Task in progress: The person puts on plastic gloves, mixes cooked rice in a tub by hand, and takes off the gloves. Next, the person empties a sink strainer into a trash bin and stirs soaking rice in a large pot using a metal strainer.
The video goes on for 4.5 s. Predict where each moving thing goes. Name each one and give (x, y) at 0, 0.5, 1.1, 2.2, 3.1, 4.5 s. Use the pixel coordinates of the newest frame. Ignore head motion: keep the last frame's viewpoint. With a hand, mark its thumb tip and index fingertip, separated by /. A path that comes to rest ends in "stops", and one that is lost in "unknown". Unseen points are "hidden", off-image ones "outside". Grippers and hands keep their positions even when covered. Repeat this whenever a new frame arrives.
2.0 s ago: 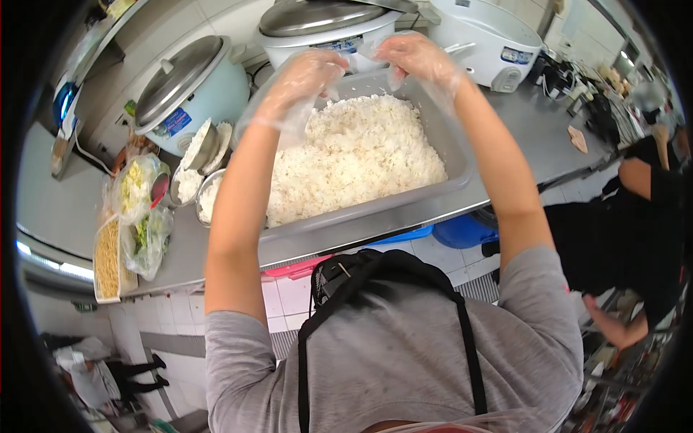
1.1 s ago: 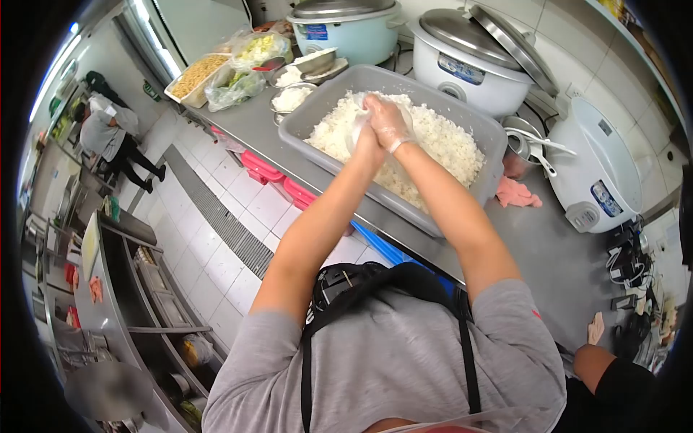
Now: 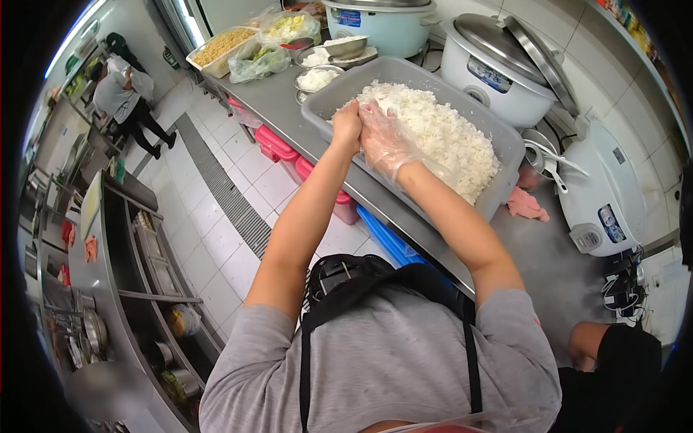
gray plastic tub of cooked rice: (415, 139) (415, 139) (415, 139) (444, 139) (358, 118) hidden
clear plastic gloves: (381, 141) (396, 133) (525, 195) hidden hidden hidden
left hand: (357, 96)/(367, 102) (356, 78)/(362, 79) (514, 173)/(515, 172) (474, 219)/(488, 207) (201, 193)/(197, 183) (93, 210)/(92, 210)
right hand: (365, 131)/(358, 106) (438, 173)/(431, 150) (538, 188)/(540, 188) (468, 227)/(470, 223) (334, 135)/(330, 132) (112, 166)/(113, 166)

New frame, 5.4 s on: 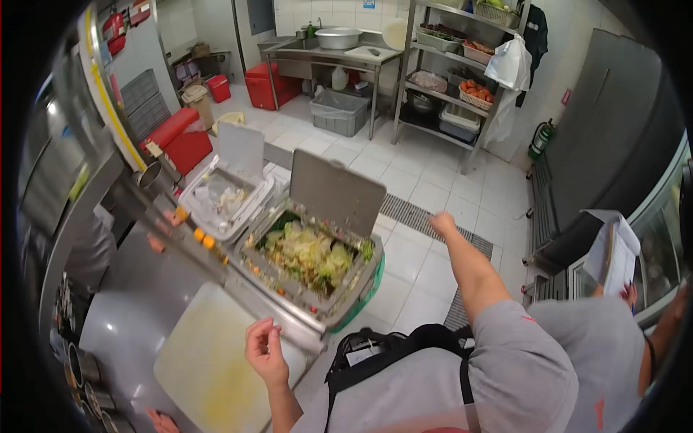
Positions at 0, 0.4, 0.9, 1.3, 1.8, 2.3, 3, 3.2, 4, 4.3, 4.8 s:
left hand: (276, 324)/(273, 317) (340, 152)/(339, 141) (368, 118)/(364, 115) (338, 75)/(335, 73) (316, 168)/(312, 170) (270, 124)/(271, 125) (290, 42)/(290, 42) (296, 47)/(296, 48) (298, 68)/(294, 66) (289, 72)/(283, 73) (310, 69)/(311, 68)
right hand: (431, 215)/(436, 223) (475, 268)/(474, 264) (408, 146)/(410, 148) (378, 133)/(382, 136) (400, 138)/(402, 140) (324, 39)/(325, 38) (315, 35)/(320, 34) (315, 35)/(320, 33) (317, 37)/(324, 36) stops

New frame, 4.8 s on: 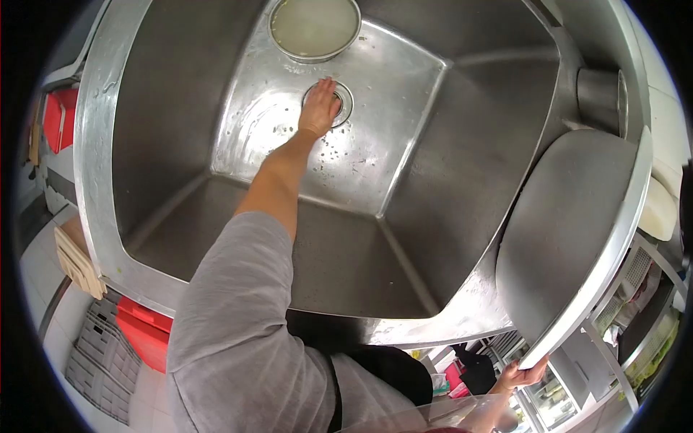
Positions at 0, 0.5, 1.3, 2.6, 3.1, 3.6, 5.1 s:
large metal pot of soaking rice: (579, 244) (574, 233) (557, 247) (558, 285) (556, 318) stops
round metal sink strainer: (329, 104) (329, 104) (329, 104) (346, 142) (408, 390) (393, 420) outside
left hand: (337, 98)/(331, 76) (331, 122)/(330, 116) (308, 139)/(315, 120) (327, 132)/(330, 124) (404, 403)/(411, 392) (429, 371)/(425, 370) (333, 362)/(330, 361)
right hand: (514, 359)/(542, 344) (512, 357)/(536, 341) (517, 352)/(539, 348) (527, 381)/(549, 374) (420, 408)/(423, 396) (383, 422)/(383, 420) outside

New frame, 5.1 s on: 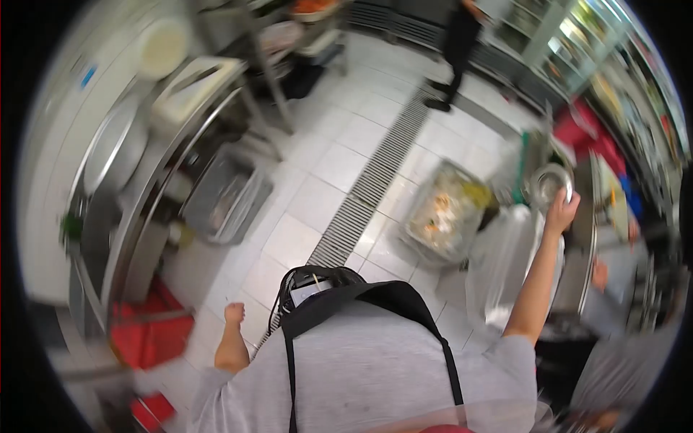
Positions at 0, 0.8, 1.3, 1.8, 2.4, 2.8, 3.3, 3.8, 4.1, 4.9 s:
large metal pot of soaking rice: (115, 148) (115, 148) (115, 148) (105, 163) (108, 185) (123, 180) stops
round metal sink strainer: (550, 186) (103, 205) (105, 151) (123, 152) (127, 174) (135, 179) (129, 185) (130, 184) (131, 188) (129, 175)
left hand: (241, 302)/(241, 306) (91, 257)/(103, 250) (78, 162)/(81, 160) (100, 182)/(100, 187) (81, 189)/(80, 191) (89, 188)/(88, 190) stops
right hand: (558, 185)/(561, 188) (104, 204)/(91, 211) (89, 145)/(94, 138) (114, 144)/(118, 146) (117, 169)/(122, 172) (128, 172)/(132, 175) (122, 174)/(125, 176) (122, 175)/(126, 177) (125, 179)/(128, 182) (121, 172)/(126, 173)

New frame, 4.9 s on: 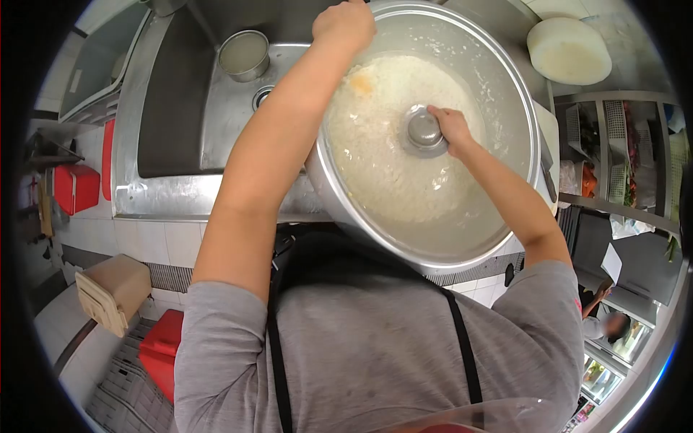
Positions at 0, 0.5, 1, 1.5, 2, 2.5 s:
round metal sink strainer: (424, 130) (371, 137) (416, 145) (403, 148) (362, 117) (408, 92)
left hand: (367, 25)/(351, 12) (368, 25)/(350, 12) (367, 24)/(351, 13) (358, 17)/(352, 12) (358, 12)/(353, 10) (365, 37)/(353, 31)
right hand: (426, 105)/(424, 116) (366, 105)/(369, 115) (417, 119)/(415, 131) (409, 125)/(408, 132) (381, 98)/(376, 106) (426, 70)/(420, 75)

